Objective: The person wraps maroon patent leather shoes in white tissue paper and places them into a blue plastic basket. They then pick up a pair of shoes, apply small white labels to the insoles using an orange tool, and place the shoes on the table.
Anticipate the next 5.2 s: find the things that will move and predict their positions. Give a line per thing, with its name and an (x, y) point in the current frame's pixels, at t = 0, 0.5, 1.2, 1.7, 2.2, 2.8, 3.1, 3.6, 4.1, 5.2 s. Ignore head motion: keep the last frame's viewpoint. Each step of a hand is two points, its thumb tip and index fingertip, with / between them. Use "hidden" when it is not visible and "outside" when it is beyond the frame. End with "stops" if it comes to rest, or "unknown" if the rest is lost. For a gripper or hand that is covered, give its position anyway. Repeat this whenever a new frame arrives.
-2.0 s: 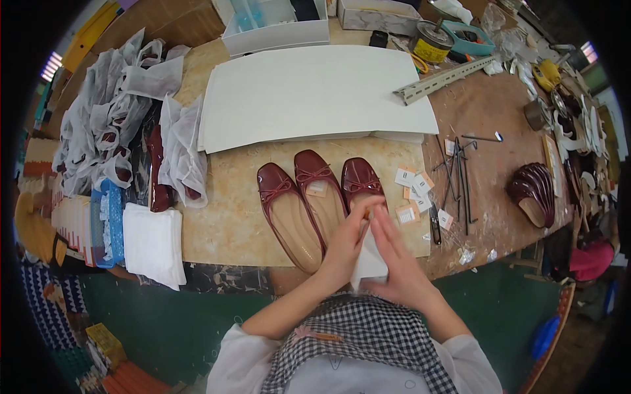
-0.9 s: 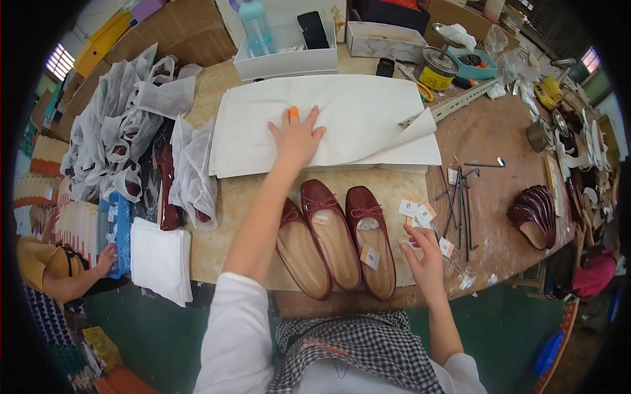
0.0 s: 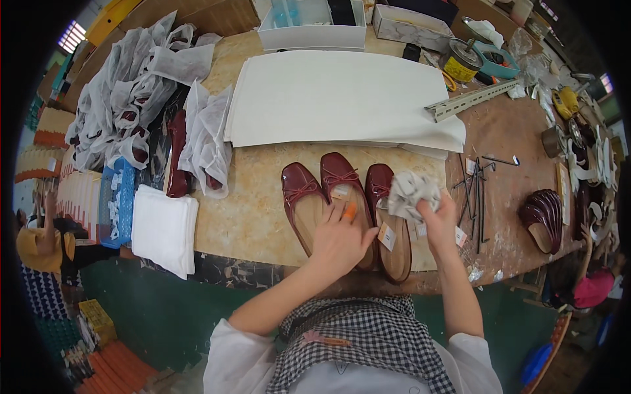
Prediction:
maroon patent flat shoe: (304, 209) (304, 209) (304, 209) (304, 209) (298, 211) (314, 218) (312, 218) (307, 197) (310, 205) (268, 220)
white tissue paper sheet: (412, 194) (339, 186) (341, 187) (341, 187) (341, 187) (341, 187) (341, 187) (341, 187) (341, 187) (334, 173)
white tissue paper sheet: (340, 98) (340, 98) (344, 96) (379, 257) (312, 230) (299, 199) (299, 195) (305, 167) (312, 171) hidden
black shoe support stick: hidden hidden hidden hidden hidden hidden (475, 183) (349, 202) (327, 198) (262, 224)
left hand: (375, 228)/(359, 202) (387, 275)/(363, 232) (351, 108)/(343, 93) (356, 231)/(357, 217) (348, 269)/(339, 264) (338, 264)/(331, 259) (294, 239)/(283, 211) (296, 214)/(305, 201) (287, 232)/(308, 210) (302, 216)/(347, 211)
right hand: (408, 206)/(407, 192) (340, 206)/(337, 190) (407, 218)/(412, 194) (381, 224)/(374, 198) (324, 219)/(317, 207) (301, 198)/(299, 169) (465, 190)/(471, 190) (380, 241)/(377, 221) (337, 237)/(338, 214) (490, 213)/(490, 209)

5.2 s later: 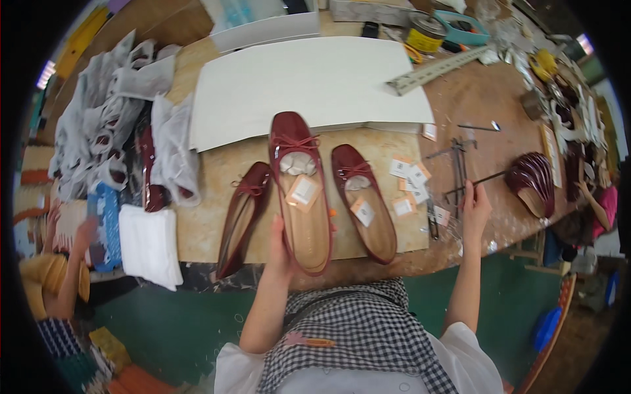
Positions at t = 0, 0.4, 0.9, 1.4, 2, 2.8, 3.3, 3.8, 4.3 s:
maroon patent flat shoe: (243, 219) (243, 219) (243, 219) (243, 219) (243, 219) (243, 219) (243, 219) (223, 239) (155, 124)
maroon patent flat shoe: (300, 193) (287, 183) (294, 197) (282, 212) (282, 212) (282, 212) (282, 212) (255, 205) (166, 122)
maroon patent flat shoe: (363, 204) (363, 204) (363, 204) (363, 204) (330, 197) (304, 190) (326, 204) (291, 232) (177, 127)
white tissue paper sheet: (358, 182) (358, 182) (358, 182) (358, 182) (330, 166) (304, 163) hidden hidden hidden
white tissue paper sheet: (297, 164) (284, 154) (287, 164) hidden hidden hidden hidden hidden hidden
black shoe support stick: (237, 223) (237, 223) (237, 223) (237, 223) (237, 223) (237, 223) (237, 223) (219, 242) hidden
black shoe support stick: (475, 183) (325, 194) (308, 184) (273, 226) (273, 226) (273, 226) (273, 226) (268, 212) hidden
black shoe support stick: hidden hidden hidden (461, 170) (496, 198) (326, 188) (333, 205) (293, 230) hidden
left hand: (269, 212)/(316, 200) (256, 208)/(278, 183) (269, 233)/(293, 200) (334, 226)/(313, 197) (300, 207)/(344, 204) (286, 220)/(296, 190) (330, 231)/(321, 204) (267, 227)/(256, 211) (157, 135)/(146, 132)
right hand: (473, 183)/(472, 178) (354, 234)/(347, 208) (323, 221)/(320, 200) (459, 186)/(464, 182) (495, 197)/(492, 190) (354, 223)/(342, 206) (346, 234)/(345, 211) (384, 226)/(378, 207) (427, 236)/(425, 221)

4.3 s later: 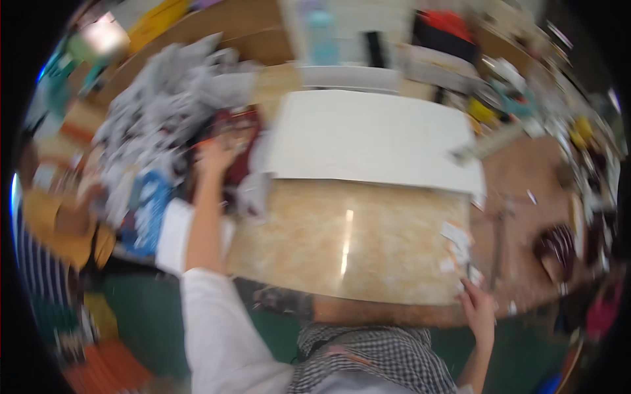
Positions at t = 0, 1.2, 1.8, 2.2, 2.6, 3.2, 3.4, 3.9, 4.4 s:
maroon patent flat shoe with bow: hidden (477, 233) (333, 272) (375, 262) stops
maroon patent flat shoe with bow: hidden (495, 241) (409, 262) stops
maroon patent flat shoe with bow: hidden (496, 243) (432, 242) (424, 272) stops
left hand: (223, 149)/(211, 143) (439, 290)/(426, 251) (313, 279)/(297, 249) (370, 260)/(366, 248) (399, 330)/(395, 322) (386, 291)/(388, 277) (386, 291)/(389, 275) (384, 290)/(390, 275) (393, 282)/(388, 276)
right hand: (461, 293)/(462, 279) (481, 277)/(475, 271) (428, 264)/(427, 247) (461, 242)/(464, 239) (470, 229)/(465, 222) (407, 271)/(408, 267) (404, 273)/(404, 269) (406, 276)/(406, 274) (407, 279)/(406, 271)

